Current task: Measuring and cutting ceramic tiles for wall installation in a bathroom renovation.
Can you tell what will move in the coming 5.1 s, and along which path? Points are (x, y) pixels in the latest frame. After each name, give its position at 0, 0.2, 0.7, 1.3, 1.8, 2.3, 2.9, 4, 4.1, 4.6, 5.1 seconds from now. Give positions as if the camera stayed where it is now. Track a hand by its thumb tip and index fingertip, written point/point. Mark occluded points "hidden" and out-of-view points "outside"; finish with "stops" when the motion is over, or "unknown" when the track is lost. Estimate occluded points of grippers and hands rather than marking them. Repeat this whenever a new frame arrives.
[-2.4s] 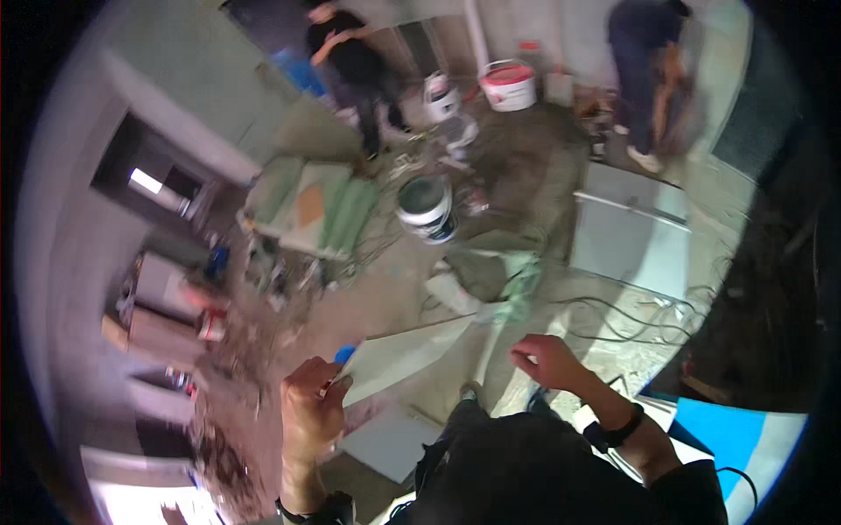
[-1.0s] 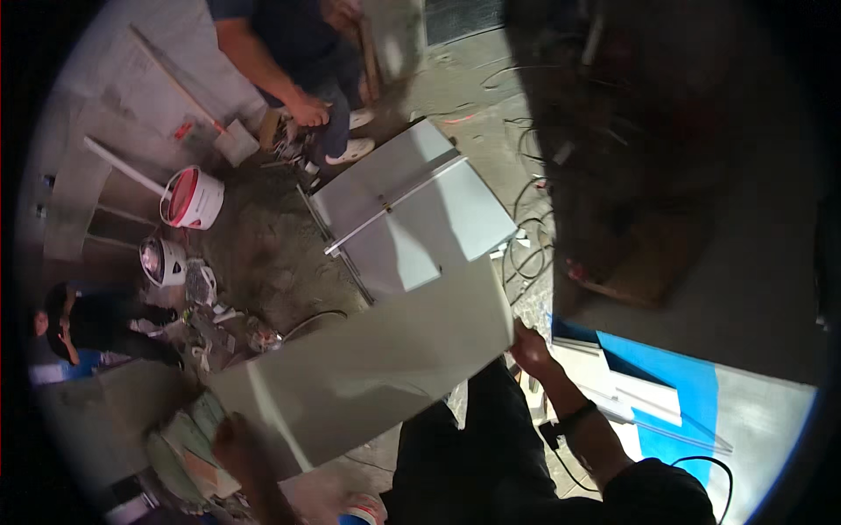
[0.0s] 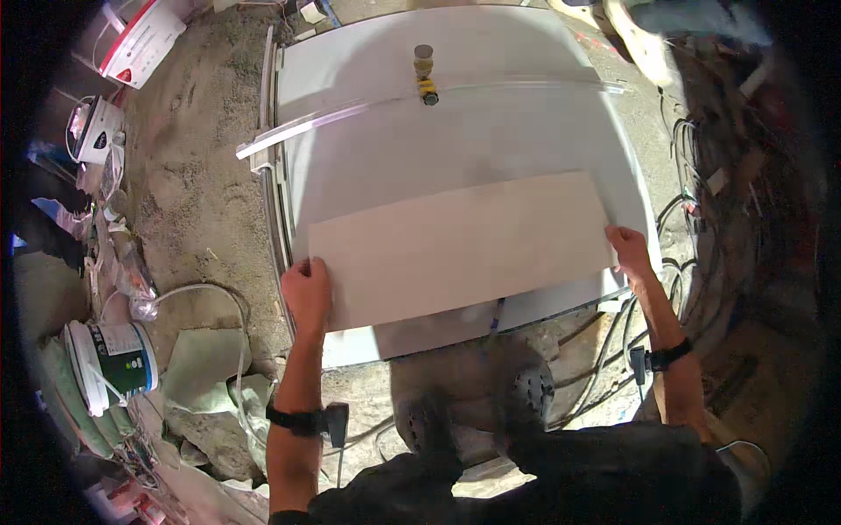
beige ceramic tile: (460, 247) (460, 248) (469, 242) (483, 275) (473, 275) (456, 287) (444, 273) (438, 271) (441, 268) (434, 265) (434, 265)
left hand: (320, 262)/(321, 269) (428, 331)/(419, 318) (411, 341)/(388, 323) (354, 363)/(336, 337) (316, 329)/(315, 301) (347, 366)/(336, 336) (341, 347)/(332, 327) (330, 301)/(285, 291) (331, 304)/(289, 293) (326, 316)/(283, 304) (286, 259)/(245, 244)
right hand: (608, 226)/(605, 237) (606, 228)/(601, 237) (610, 239)/(607, 228) (618, 261)/(617, 263) (613, 264)/(613, 250) (607, 260)/(611, 250) (591, 249)/(604, 252) (603, 232)/(603, 224) (606, 233)/(607, 230) (589, 239)/(592, 243) (537, 136)/(545, 120)

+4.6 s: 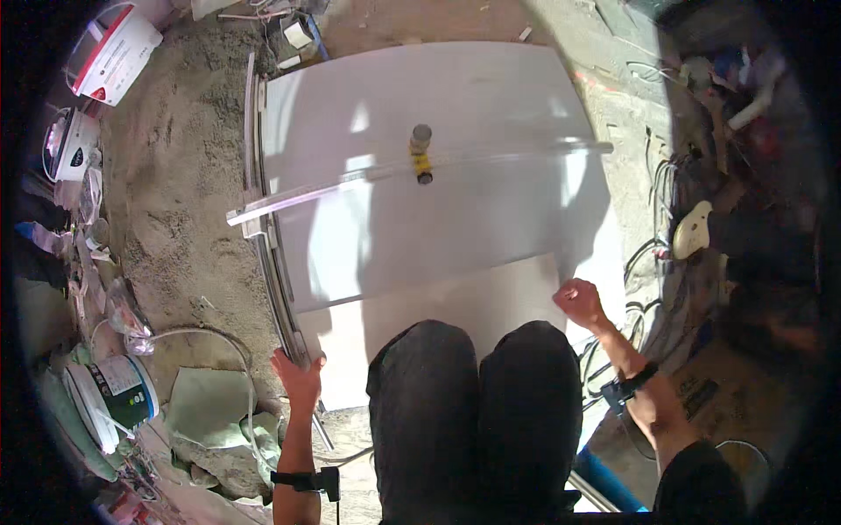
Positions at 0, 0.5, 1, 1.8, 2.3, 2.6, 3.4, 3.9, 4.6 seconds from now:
tile cutter ruler arm with yellow scoring handle: (422, 164) (422, 164) (425, 189) (452, 290) (452, 298) (449, 297) (439, 296) (447, 298) (467, 384)
left hand: (321, 361)/(279, 350) (282, 316)/(240, 303) (236, 228)/(241, 238) (273, 304)/(276, 316) (268, 310)/(270, 328) (267, 311)/(270, 328) (272, 312)/(274, 328) (259, 320)/(267, 332) (302, 401)/(306, 406)
right hand: (558, 295)/(561, 297) (521, 213)/(531, 193) (413, 202)/(412, 180) (448, 293)/(448, 275) (446, 302)/(448, 282) (446, 302)/(447, 282) (454, 296)/(453, 277) (449, 299)/(449, 281) (476, 382)/(460, 352)

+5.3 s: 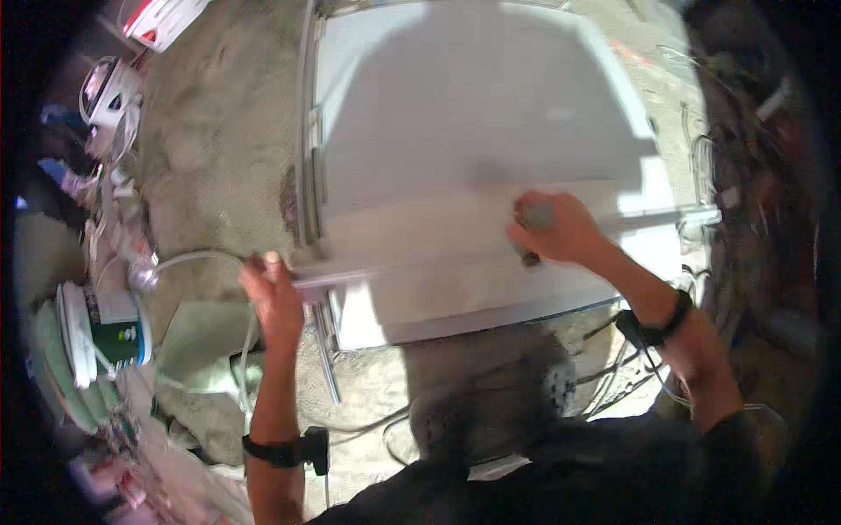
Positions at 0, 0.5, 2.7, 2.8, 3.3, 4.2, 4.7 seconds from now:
beige ceramic tile: (480, 256) (491, 248) (520, 240) (515, 240) (513, 243) (522, 237) (464, 241)
tile cutter ruler arm with yellow scoring handle: (526, 236) (510, 119) (522, 114) stops
left hand: (283, 257)/(275, 257) (419, 315)/(441, 219) (373, 296)/(356, 290) (370, 297)/(353, 291) (372, 297)/(353, 291) (415, 272)/(391, 238) (420, 283)/(389, 241)
right hand: (510, 229)/(520, 211) (517, 105)/(536, 95) (545, 326)/(547, 324) (540, 319)/(541, 314) (537, 312)/(535, 310) (605, 236)/(617, 216) (598, 242)/(621, 212)

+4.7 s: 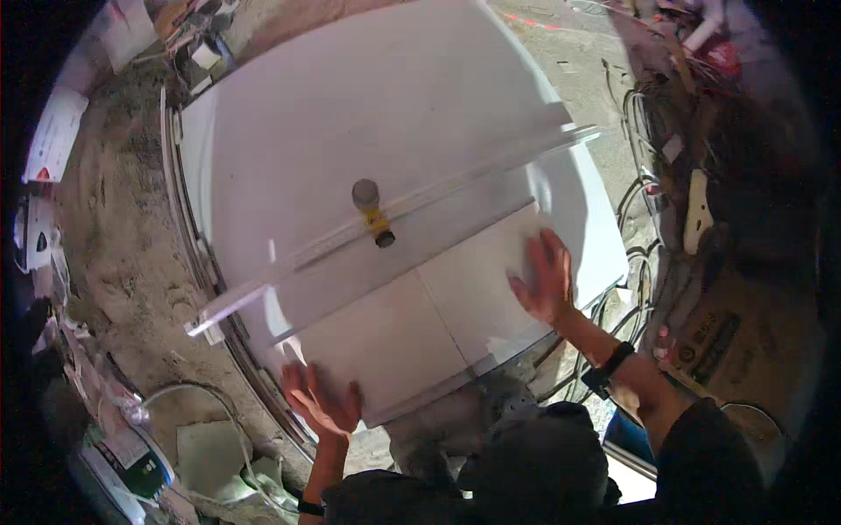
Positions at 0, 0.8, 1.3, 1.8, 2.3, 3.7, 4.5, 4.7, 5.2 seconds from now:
beige ceramic tile: (374, 344) (358, 325) (358, 325) (359, 331) (375, 342) hidden hidden hidden hidden
beige ceramic tile offcut: (493, 282) (705, 461) (640, 483) (615, 483) (654, 479) stops
left hand: (352, 385)/(310, 365) (326, 358)/(309, 347) (364, 360)/(327, 336) (312, 375)/(273, 357) (289, 371)/(289, 388) unknown
right hand: (516, 280)/(534, 242) (688, 450)/(694, 445) (642, 490)/(648, 490) (632, 495)/(639, 489) (554, 398)/(562, 388) unknown

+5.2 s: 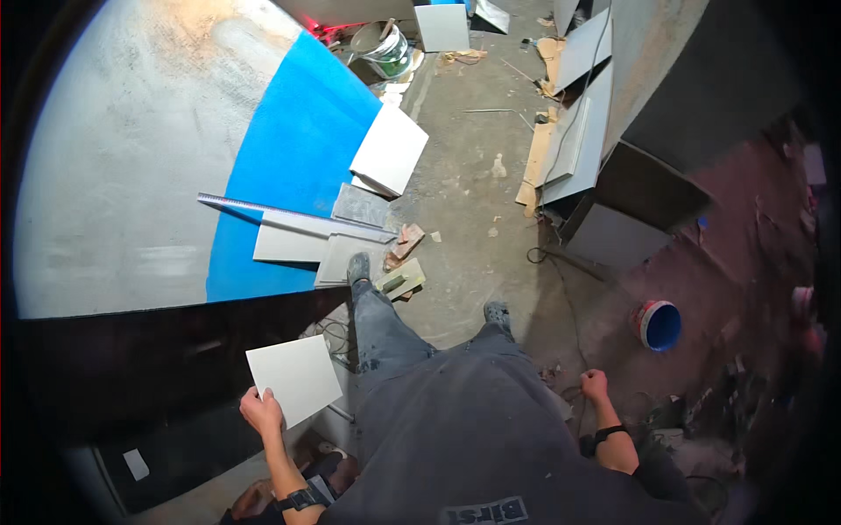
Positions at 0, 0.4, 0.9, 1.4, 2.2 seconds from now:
beige ceramic tile: (296, 381) (306, 318) (348, 203) (372, 93) (386, 109)
left hand: (267, 391)/(262, 389) (275, 331)/(272, 326) (328, 207)/(327, 206) (361, 96)/(358, 99) (379, 108)/(378, 113)
right hand: (584, 374)/(584, 376) (577, 354)/(576, 355) (567, 310)/(571, 314) (540, 198)/(543, 207) (558, 68)/(567, 76)

